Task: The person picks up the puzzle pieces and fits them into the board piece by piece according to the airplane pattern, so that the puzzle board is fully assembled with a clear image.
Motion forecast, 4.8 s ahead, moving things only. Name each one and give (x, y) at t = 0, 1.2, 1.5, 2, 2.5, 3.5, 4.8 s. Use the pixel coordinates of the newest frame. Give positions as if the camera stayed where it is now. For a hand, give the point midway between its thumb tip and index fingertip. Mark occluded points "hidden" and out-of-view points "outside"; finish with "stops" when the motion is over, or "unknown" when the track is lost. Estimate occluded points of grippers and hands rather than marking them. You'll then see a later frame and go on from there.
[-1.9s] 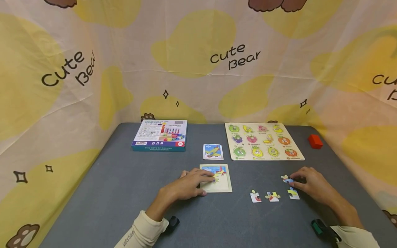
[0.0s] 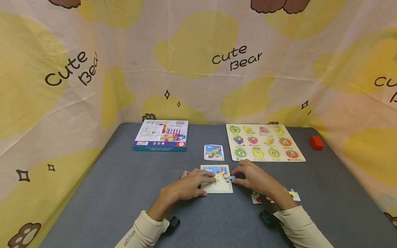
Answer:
right hand: (230, 180) (222, 180) (221, 181) (222, 179) (223, 175) (246, 190) (254, 200)

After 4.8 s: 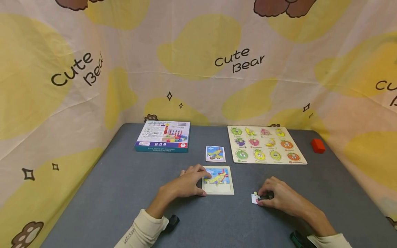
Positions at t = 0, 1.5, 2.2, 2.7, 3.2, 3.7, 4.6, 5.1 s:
white and red jigsaw piece: (256, 198) (217, 188) (210, 188) stops
right hand: (255, 202) (217, 189) (209, 188) (207, 188) (207, 187) (207, 187) (209, 186) (229, 186)

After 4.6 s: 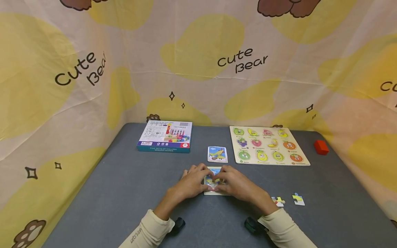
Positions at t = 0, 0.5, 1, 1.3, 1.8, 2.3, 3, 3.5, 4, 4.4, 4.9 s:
red, yellow and white jigsaw piece: (279, 202) (279, 202) (279, 202) (279, 202) (277, 201) (277, 202) (268, 196) (250, 187) (232, 187) (222, 187) (218, 187)
right hand: (211, 187) (231, 186) (256, 191) (265, 196) (274, 203) (277, 204) (268, 199) (250, 191) (232, 189) (222, 190) (219, 190)

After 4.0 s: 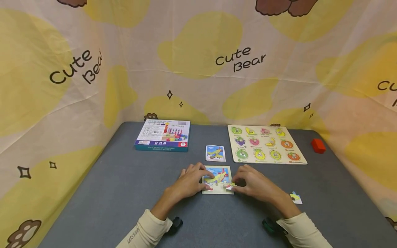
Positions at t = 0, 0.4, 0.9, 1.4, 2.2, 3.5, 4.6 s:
red, yellow and white jigsaw piece: (230, 186) (220, 186) (216, 186) stops
right hand: (230, 188) (220, 189) (217, 189) (215, 189) (217, 187) (241, 185) (287, 197)

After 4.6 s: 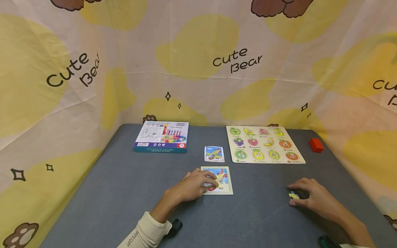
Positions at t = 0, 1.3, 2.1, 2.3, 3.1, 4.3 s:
yellow, blue and white jigsaw piece: (294, 197) (288, 195) (248, 183) (240, 183) (225, 187) (224, 188)
right hand: (286, 197) (287, 198) (246, 185) (239, 187) (225, 189) (222, 188)

